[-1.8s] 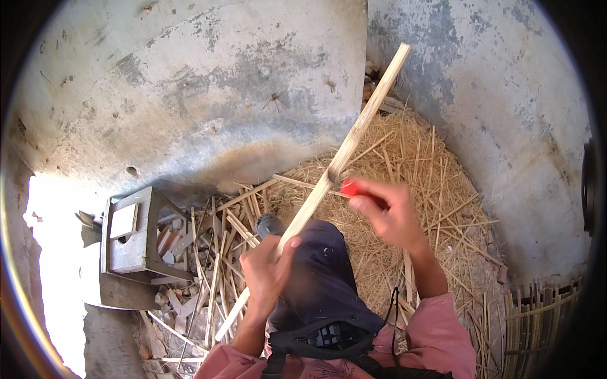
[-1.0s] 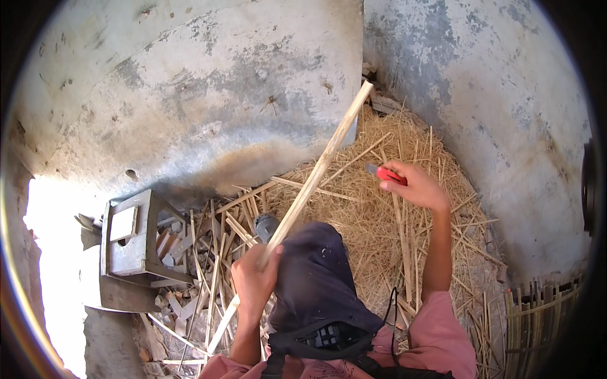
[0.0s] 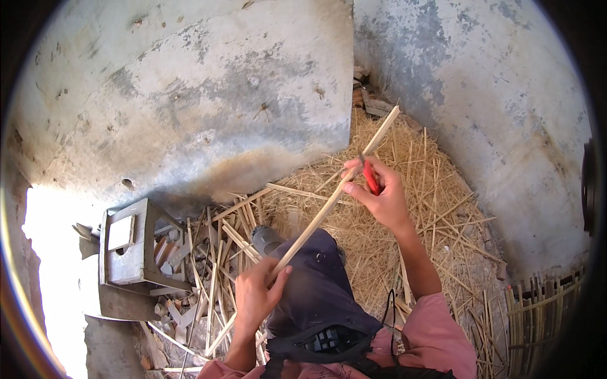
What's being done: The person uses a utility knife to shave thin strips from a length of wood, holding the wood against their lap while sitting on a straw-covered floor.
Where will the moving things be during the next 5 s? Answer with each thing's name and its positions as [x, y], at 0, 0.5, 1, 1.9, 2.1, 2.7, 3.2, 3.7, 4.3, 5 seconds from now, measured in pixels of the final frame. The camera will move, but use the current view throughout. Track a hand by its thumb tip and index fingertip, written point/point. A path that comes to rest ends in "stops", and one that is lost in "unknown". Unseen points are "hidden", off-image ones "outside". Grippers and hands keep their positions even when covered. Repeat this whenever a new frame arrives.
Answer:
long pale wood strip: [309, 230] [328, 228] [323, 229] [317, 218] [316, 216] [314, 211] [322, 233] [315, 228] stops
red utility knife: [371, 177] [371, 188] [358, 199] [339, 224] [339, 222] [337, 217] [409, 148] [338, 234] [340, 232] [335, 237]
left hand: [289, 269]/[278, 269] [299, 288]/[296, 263] [326, 244]/[337, 236] [326, 233]/[328, 229] [329, 231]/[322, 222] [319, 227]/[317, 226] [325, 246]/[325, 252] [330, 250]/[323, 242] [327, 239]/[320, 235] [328, 245]/[320, 239]
right hand: [346, 184]/[348, 165] [345, 201]/[342, 173] [342, 202]/[347, 170] [331, 232]/[330, 211] [334, 230]/[332, 209] [327, 223]/[329, 203] [405, 148]/[395, 149] [327, 245]/[331, 230] [324, 242]/[330, 221] [327, 245]/[330, 229]

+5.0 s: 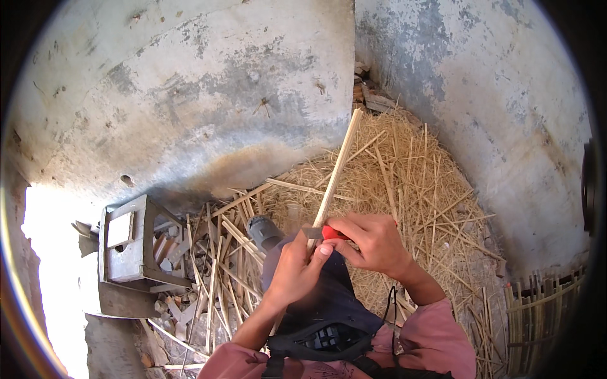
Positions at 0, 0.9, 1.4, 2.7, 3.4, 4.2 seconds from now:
red utility knife: [338, 234] [338, 221] [341, 235] stops
right hand: [330, 242]/[332, 226] [325, 228]/[332, 212] [333, 243]/[335, 229] [330, 235]/[332, 217] [329, 240]/[329, 226] [329, 237]/[331, 221]

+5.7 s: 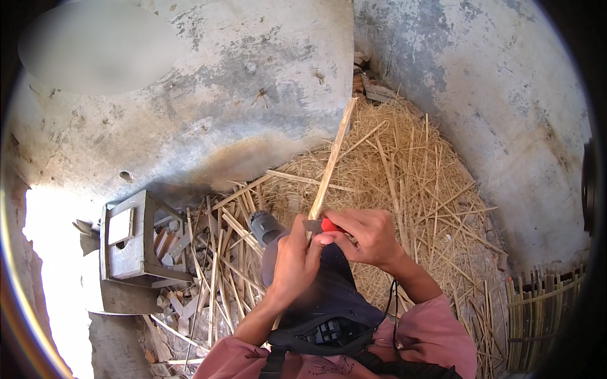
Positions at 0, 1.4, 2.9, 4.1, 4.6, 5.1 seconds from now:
long pale wood strip: [313, 216] [308, 219] [314, 220] [322, 228] [311, 226] [312, 225]
red utility knife: [336, 226] [330, 226] [337, 217] [356, 195] [344, 226] [334, 232]
left hand: [329, 230]/[314, 228] [333, 237]/[325, 238] [326, 227]/[325, 227] [309, 232]/[330, 260] [315, 242]/[321, 247] [337, 246]/[330, 232]
right hand: [327, 233]/[326, 214] [324, 236]/[323, 219] [326, 224]/[330, 207] [341, 205]/[330, 197] [330, 239]/[330, 222] [321, 243]/[318, 223]

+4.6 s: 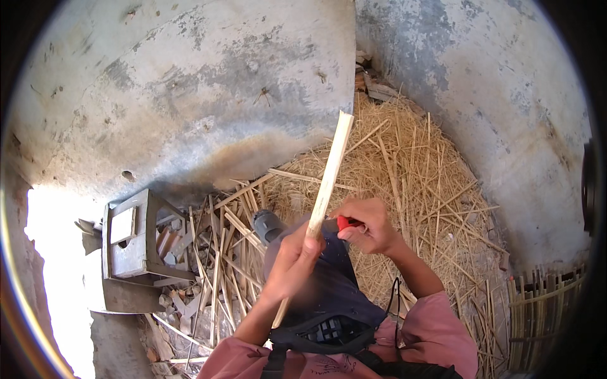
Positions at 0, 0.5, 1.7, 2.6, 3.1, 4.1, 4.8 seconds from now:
long pale wood strip: [315, 224] [316, 223] [301, 219] [301, 221] [309, 221] [303, 231] [309, 231]
red utility knife: [348, 224] [338, 230] [329, 220] [357, 205] [330, 228] [402, 128] [347, 211]
left hand: [319, 239]/[324, 245] [340, 243]/[334, 230] [321, 232]/[312, 227] [328, 240]/[303, 241] [333, 238]/[316, 225] [317, 236]/[306, 236] [326, 237]/[309, 236]
right hand: [334, 237]/[334, 219] [325, 240]/[322, 220] [319, 226]/[318, 202] [340, 214]/[347, 197] [319, 239]/[325, 219] [394, 126]/[389, 127] [323, 221]/[325, 212]

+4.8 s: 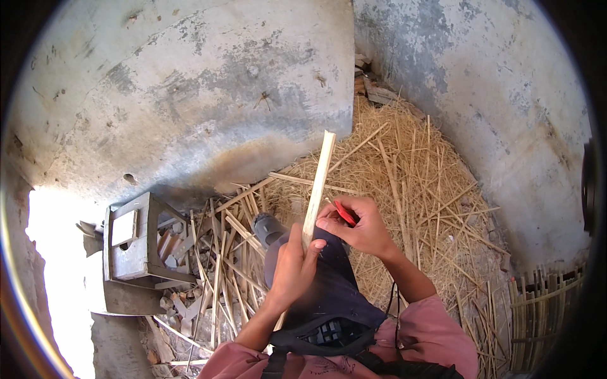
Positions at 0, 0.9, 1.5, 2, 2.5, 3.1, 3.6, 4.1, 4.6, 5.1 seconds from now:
red utility knife: [344, 213] [357, 201] [330, 234] [329, 237] [330, 235] [350, 205] [354, 215] [328, 241] [329, 235] [325, 230]
left hand: [324, 239]/[308, 239] [306, 231]/[311, 242] [317, 242]/[314, 236] [320, 241]/[310, 236] [322, 243]/[312, 239] [321, 244]/[314, 244] [320, 246]/[318, 245] [330, 250]/[324, 238] [326, 240]/[322, 244] [331, 241]/[319, 241]
right hand: [321, 224]/[323, 215] [348, 208]/[349, 186] [323, 244]/[324, 226] [324, 247]/[326, 230] [324, 244]/[326, 227] [338, 209]/[344, 195] [343, 221]/[344, 207] [321, 251]/[323, 231] [322, 244]/[322, 226] [321, 238]/[319, 219]

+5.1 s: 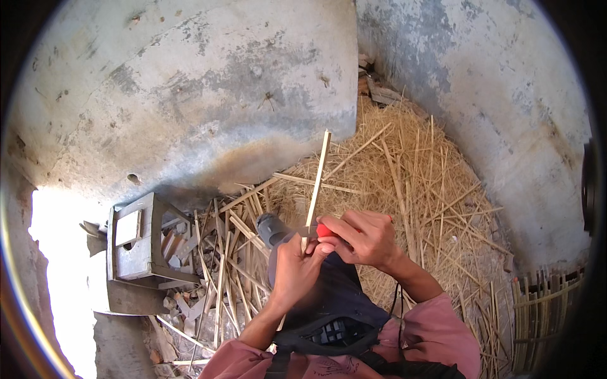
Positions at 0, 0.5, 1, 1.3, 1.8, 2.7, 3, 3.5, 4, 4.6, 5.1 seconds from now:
long pale wood strip: [306, 232] [319, 244] [314, 241] [316, 241] [323, 243] [322, 209] [320, 205] [318, 203] stops
red utility knife: [330, 230] [398, 150] [363, 203] [362, 202] [363, 199] [357, 221] [340, 234] [334, 240] [333, 243] [334, 232] [333, 237]
left hand: [335, 241]/[324, 241] [340, 252]/[323, 251] [311, 238]/[319, 256] [319, 236]/[326, 246] [336, 247]/[329, 241] [317, 250]/[318, 241] [327, 255]/[318, 235] [333, 251]/[308, 234] [331, 250]/[309, 236] [329, 243]/[322, 233] [332, 249]/[320, 234]
right hand: [326, 238]/[324, 219] [387, 148]/[387, 140] [347, 212]/[353, 196] [343, 214]/[351, 197] [343, 206]/[346, 201] [341, 235]/[344, 214] [328, 247]/[331, 227] [326, 252]/[325, 230] [327, 252]/[325, 234] [328, 242]/[327, 222] [329, 245]/[325, 226]

